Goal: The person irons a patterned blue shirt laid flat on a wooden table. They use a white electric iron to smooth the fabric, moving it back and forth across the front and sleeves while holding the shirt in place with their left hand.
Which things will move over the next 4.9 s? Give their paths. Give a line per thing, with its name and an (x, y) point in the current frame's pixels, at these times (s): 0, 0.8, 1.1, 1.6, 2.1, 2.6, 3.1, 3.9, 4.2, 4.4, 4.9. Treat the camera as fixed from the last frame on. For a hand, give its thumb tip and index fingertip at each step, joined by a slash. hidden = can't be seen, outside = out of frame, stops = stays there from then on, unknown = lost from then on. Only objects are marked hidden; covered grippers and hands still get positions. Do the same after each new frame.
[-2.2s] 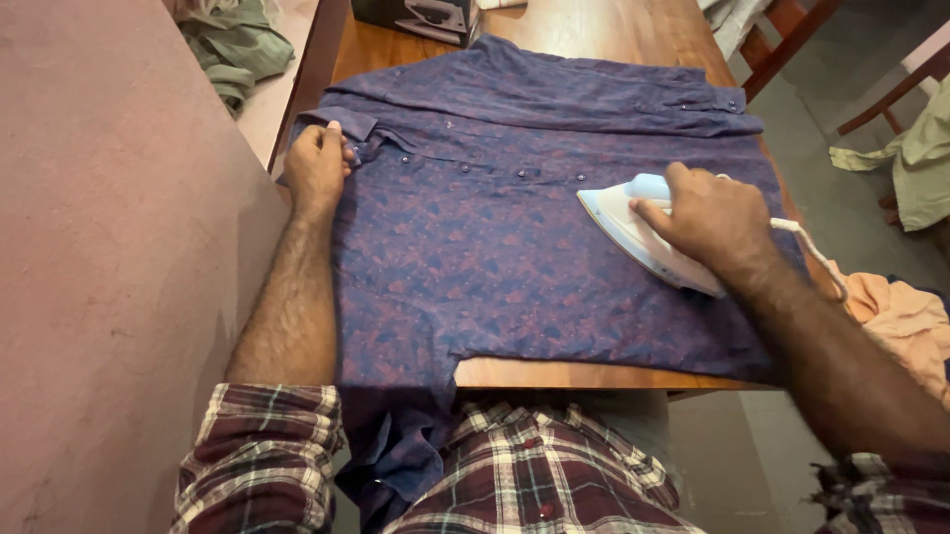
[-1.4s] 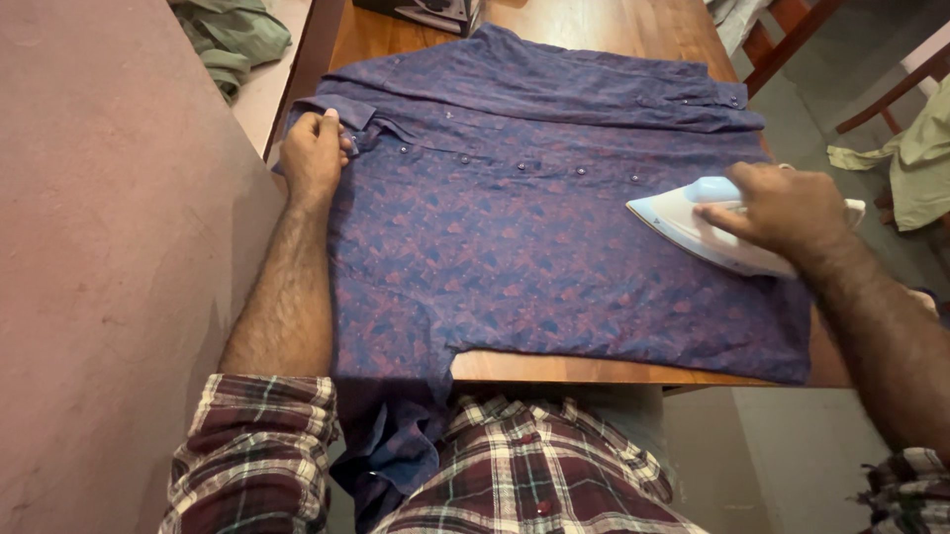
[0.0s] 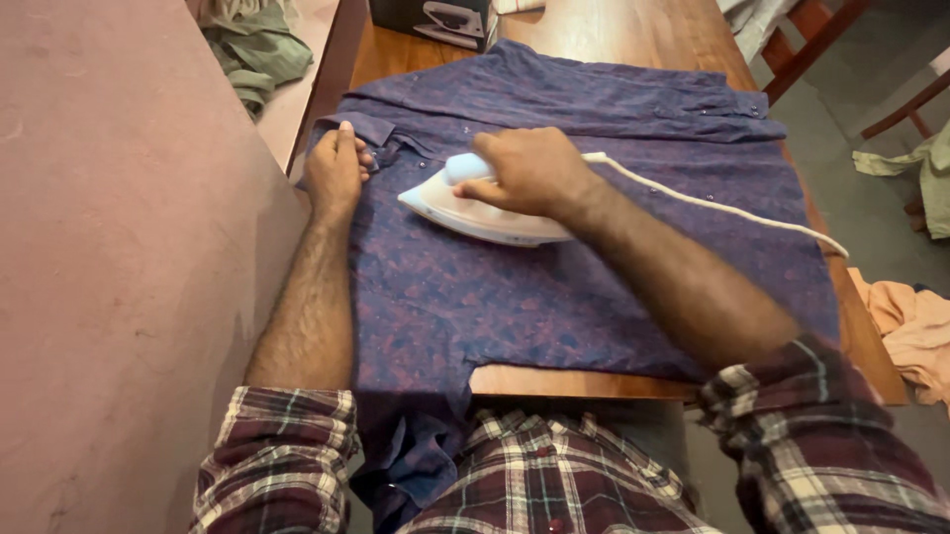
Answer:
white and light blue electric iron: (487, 206) (529, 206) (584, 215) (668, 228) (709, 231) (727, 232) (731, 234) (706, 226) (593, 209) (522, 218) (491, 232)
right hand: (458, 190)/(490, 160) (497, 185)/(532, 159) (558, 196)/(592, 171) (648, 210)/(690, 190) (689, 216)/(729, 190) (705, 216)/(749, 192) (707, 215)/(751, 194) (685, 208)/(719, 183) (577, 194)/(601, 161) (504, 208)/(527, 173) (464, 225)/(488, 192)

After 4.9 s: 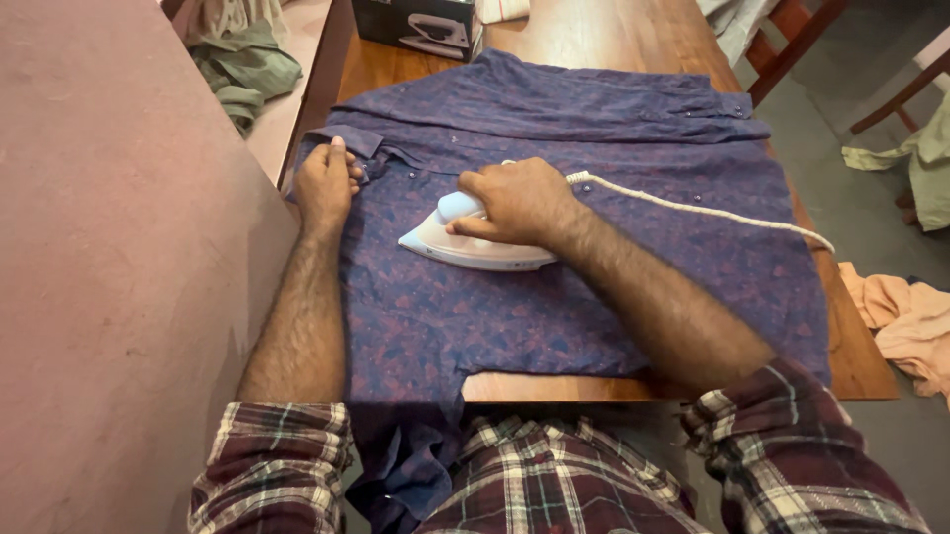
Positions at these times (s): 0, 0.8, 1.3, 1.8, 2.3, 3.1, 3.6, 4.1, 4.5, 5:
white and light blue electric iron: (479, 237) (479, 235) (479, 234) (462, 218) (434, 220) (432, 209) stops
right hand: (452, 231)/(475, 198) (452, 230)/(476, 196) (449, 227)/(478, 194) (426, 200)/(457, 172) (400, 204)/(430, 175) (393, 187)/(427, 162) (395, 204)/(428, 176) (394, 202)/(427, 176) (393, 194)/(426, 166) (393, 193)/(425, 166)

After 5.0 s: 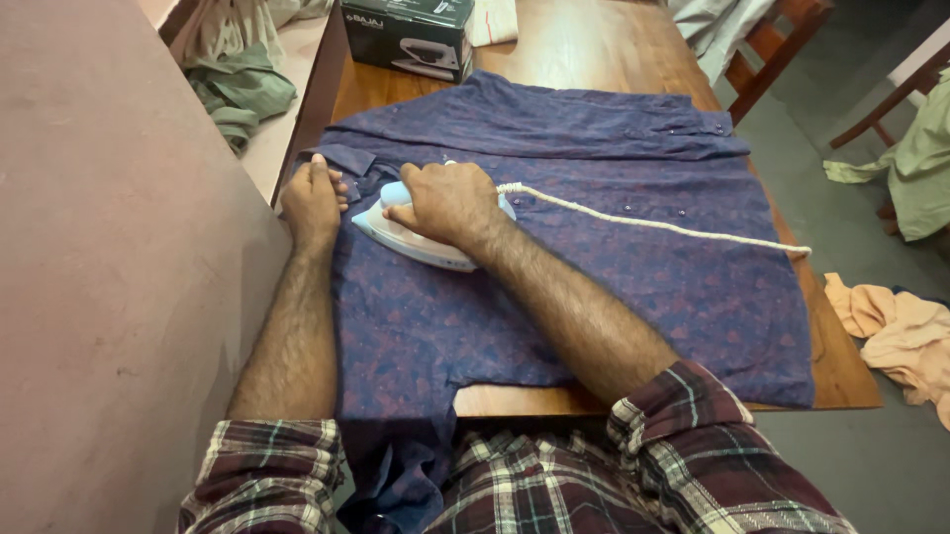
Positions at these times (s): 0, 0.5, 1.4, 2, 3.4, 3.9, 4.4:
white and light blue electric iron: (422, 231) (422, 231) (422, 240) (422, 242) (420, 241) (417, 253) (421, 232)
left hand: (316, 156)/(337, 177) (317, 156)/(338, 177) (316, 154)/(336, 176) (318, 154)/(337, 175) (300, 153)/(329, 178) (303, 155)/(329, 178) (294, 156)/(321, 177)
right hand: (386, 214)/(417, 187) (386, 214)/(419, 186) (390, 231)/(420, 201) (391, 234)/(419, 204) (396, 228)/(413, 198) (398, 243)/(405, 215) (389, 210)/(406, 181)

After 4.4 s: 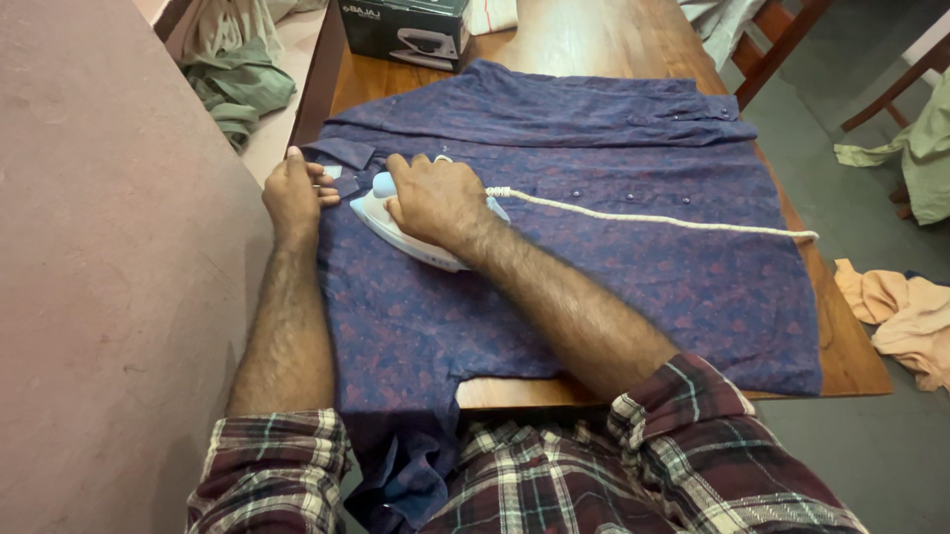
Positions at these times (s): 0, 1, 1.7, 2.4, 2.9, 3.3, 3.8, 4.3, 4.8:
white and light blue electric iron: (419, 225) (418, 267) (406, 244) (406, 240) (409, 231) (410, 231) (410, 246) (417, 268) (423, 283)
right hand: (386, 204)/(403, 173) (390, 254)/(383, 236) (368, 220)/(394, 205) (369, 211)/(394, 197) (372, 199)/(399, 184) (374, 199)/(400, 182) (372, 222)/(396, 203) (385, 256)/(400, 232) (403, 284)/(398, 249)

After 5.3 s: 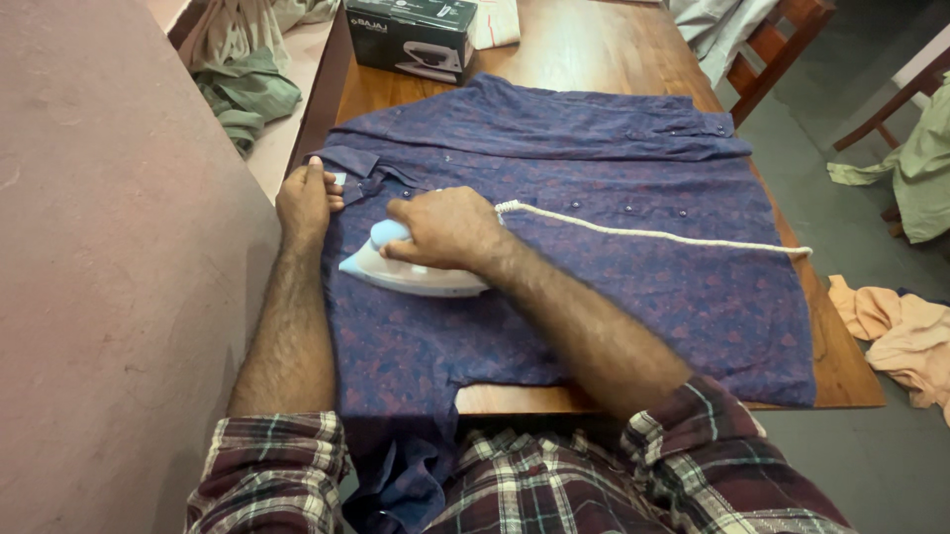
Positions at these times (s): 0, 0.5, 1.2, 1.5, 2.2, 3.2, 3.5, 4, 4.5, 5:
right hand: (385, 252)/(403, 225) (382, 226)/(410, 204) (386, 253)/(399, 221) (394, 273)/(399, 241) (393, 273)/(400, 242) (391, 274)/(400, 242) (389, 270)/(400, 238) (384, 261)/(398, 230) stops

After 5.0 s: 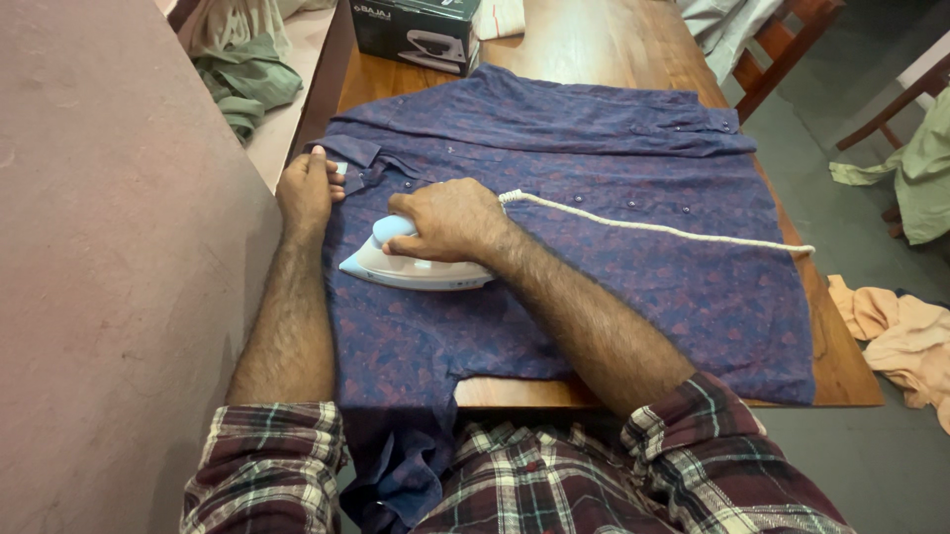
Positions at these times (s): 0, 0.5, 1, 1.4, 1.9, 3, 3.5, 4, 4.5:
white and light blue electric iron: (419, 258) (423, 227) (433, 239) (476, 287) (506, 257) (573, 299) (625, 260) (653, 244) (676, 288)
left hand: (317, 148)/(334, 169) (317, 148)/(333, 169) (346, 157)/(344, 169) (372, 190)/(359, 175) (375, 182)/(368, 163) (431, 209)/(412, 167) stops
right hand: (386, 251)/(401, 219) (387, 207)/(414, 182) (405, 227)/(425, 199) (451, 282)/(465, 246) (474, 234)/(502, 210) (560, 296)/(571, 261) (604, 233)/(630, 210) (635, 213)/(663, 193) (665, 279)/(679, 248)

